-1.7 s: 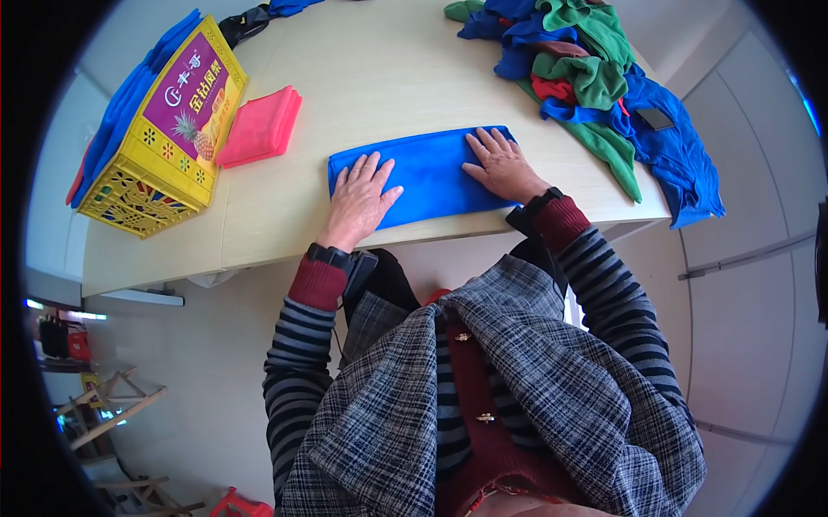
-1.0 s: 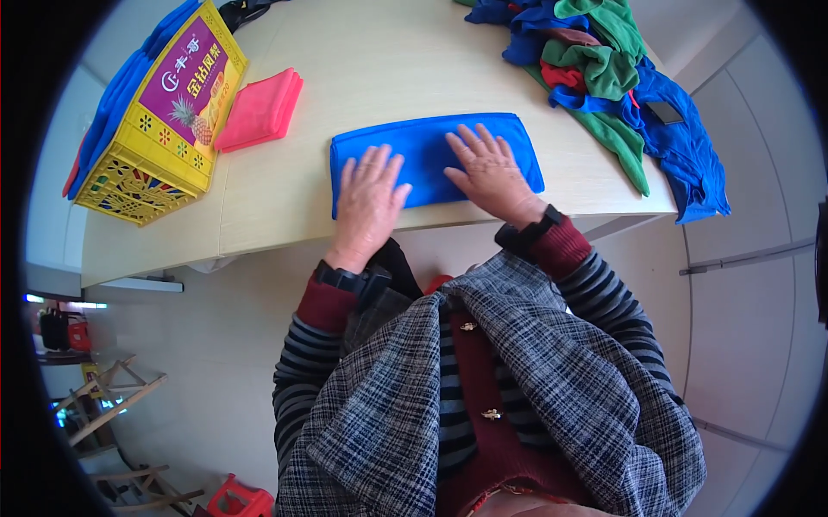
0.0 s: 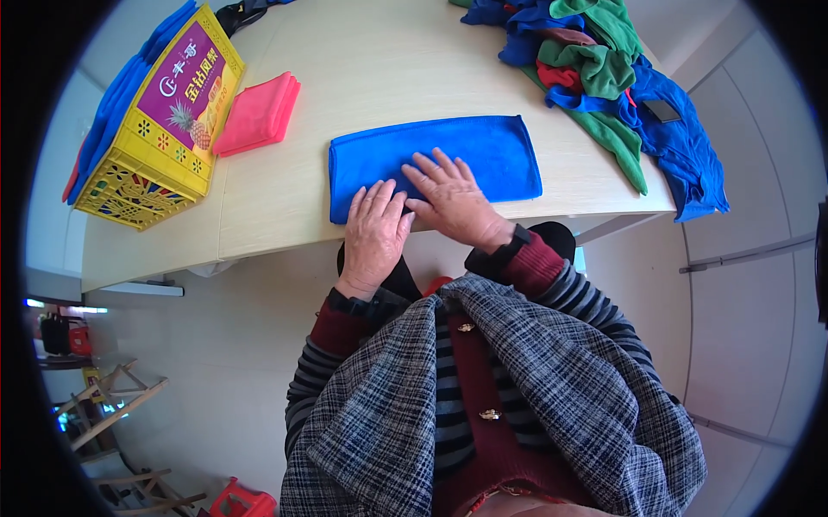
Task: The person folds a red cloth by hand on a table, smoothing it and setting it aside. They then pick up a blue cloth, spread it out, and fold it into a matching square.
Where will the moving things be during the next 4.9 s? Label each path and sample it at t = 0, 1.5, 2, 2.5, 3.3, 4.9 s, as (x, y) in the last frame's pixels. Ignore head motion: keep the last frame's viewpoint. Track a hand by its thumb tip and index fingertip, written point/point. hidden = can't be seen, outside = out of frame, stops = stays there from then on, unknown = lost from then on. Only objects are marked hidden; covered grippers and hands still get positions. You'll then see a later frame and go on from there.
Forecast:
blue folded cloth: (433, 162) (434, 161) (436, 164) (405, 171) (441, 156) (437, 169)
left hand: (406, 216)/(401, 195) (373, 171)/(356, 148) (354, 168)/(341, 168) (332, 140)/(312, 104) (469, 138)/(459, 104) (406, 164)/(390, 135)
right hand: (416, 197)/(417, 162) (479, 154)/(491, 122) (413, 208)/(431, 152) (377, 228)/(388, 170) (411, 259)/(403, 217) (428, 160)/(440, 129)

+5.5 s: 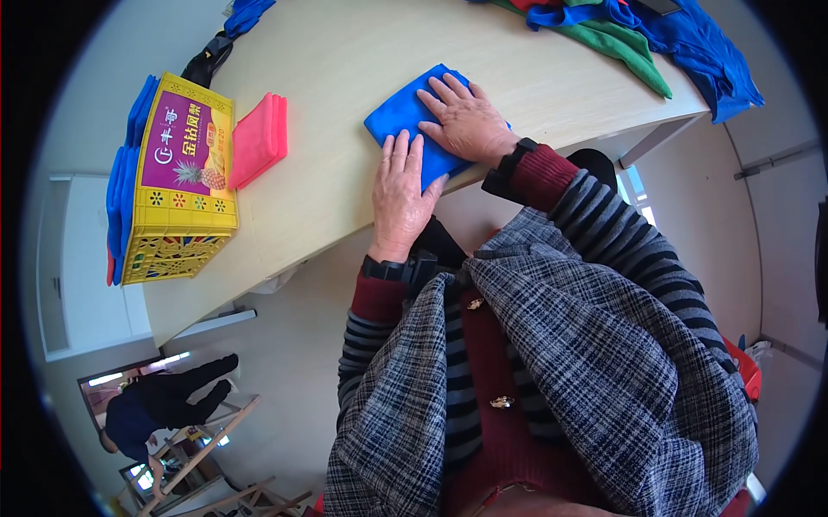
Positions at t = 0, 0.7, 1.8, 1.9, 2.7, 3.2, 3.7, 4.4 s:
left hand: (438, 171)/(415, 136) (424, 170)/(418, 141) (439, 189)/(426, 158) (441, 188)/(426, 156) (437, 184)/(425, 153) (439, 184)/(429, 160) (426, 129)/(397, 102) (429, 143)/(403, 114)

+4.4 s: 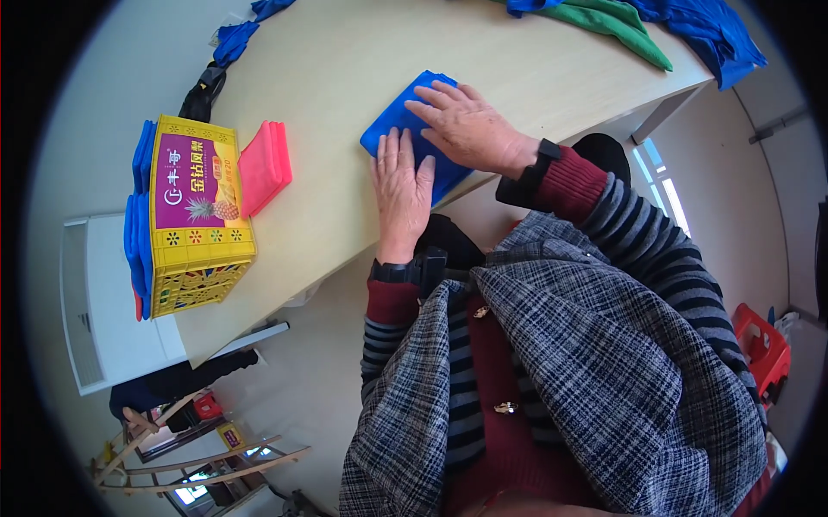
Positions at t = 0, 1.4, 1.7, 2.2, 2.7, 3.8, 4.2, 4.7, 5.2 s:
blue folded cloth: (423, 138) (423, 140) (428, 143) (433, 140) (429, 144) (449, 138) (444, 139) stops
left hand: (434, 160)/(403, 131) (447, 195)/(418, 160) (428, 190)/(403, 156) (422, 147)/(396, 124) (429, 151)/(396, 135) (454, 156)/(422, 126) (458, 172)/(416, 149) (455, 149)/(420, 118) (458, 153)/(421, 122)
right hand: (428, 133)/(416, 100) (436, 153)/(425, 117) (447, 119)/(441, 81) (416, 138)/(408, 108) (444, 167)/(435, 136) (441, 158)/(432, 115) stops

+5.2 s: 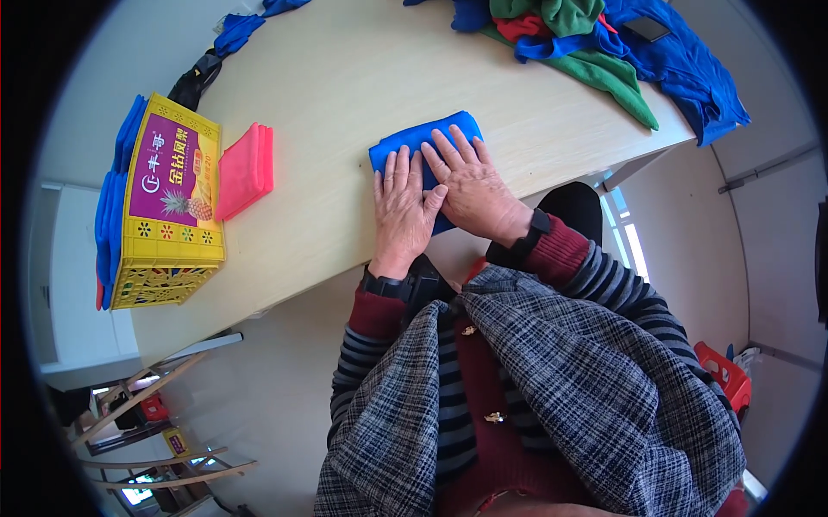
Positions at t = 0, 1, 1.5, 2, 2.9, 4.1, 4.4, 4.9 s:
right hand: (429, 190)/(430, 147) (433, 192)/(432, 154) (437, 195)/(433, 162) (429, 199)/(434, 153) (426, 221)/(430, 179) (399, 178)/(399, 138) (409, 169)/(407, 132) (409, 172)/(414, 131)

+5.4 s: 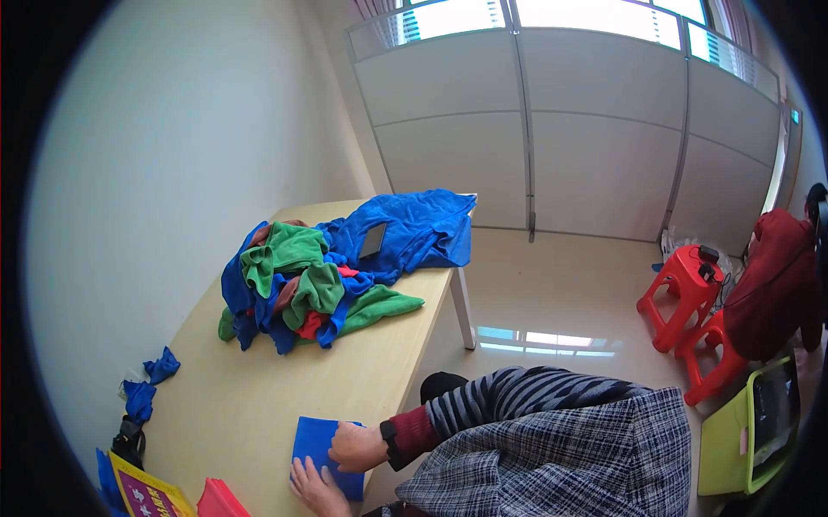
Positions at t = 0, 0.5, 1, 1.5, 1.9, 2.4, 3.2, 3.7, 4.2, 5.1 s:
left hand: (326, 473)/(302, 461) (347, 471)/(324, 458) (348, 472)/(323, 459) (346, 471)/(323, 457) (345, 477)/(321, 465) (347, 479)/(321, 468) (328, 486)/(307, 479) (325, 471)/(301, 463) (321, 476)/(304, 471) (325, 464)/(303, 458)
right hand: (350, 475)/(337, 453) (332, 469)/(315, 452) unknown

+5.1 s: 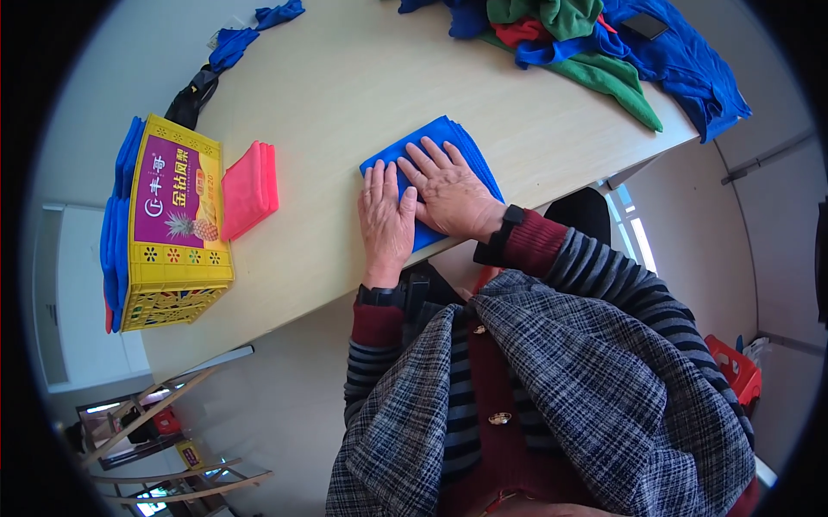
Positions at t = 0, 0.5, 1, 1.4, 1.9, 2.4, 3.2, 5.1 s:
left hand: (411, 190)/(390, 164) (407, 193)/(387, 166) (407, 194)/(385, 167) (406, 191)/(385, 166) (407, 193)/(386, 167) (407, 187)/(389, 161) (395, 186)/(370, 163) unknown
right hand: (406, 199)/(405, 158) (410, 195)/(413, 150) (428, 184)/(436, 142) (436, 177)/(443, 137) (425, 178)/(421, 138) (409, 182)/(408, 143) (415, 178)/(417, 139) (419, 165)/(416, 133)

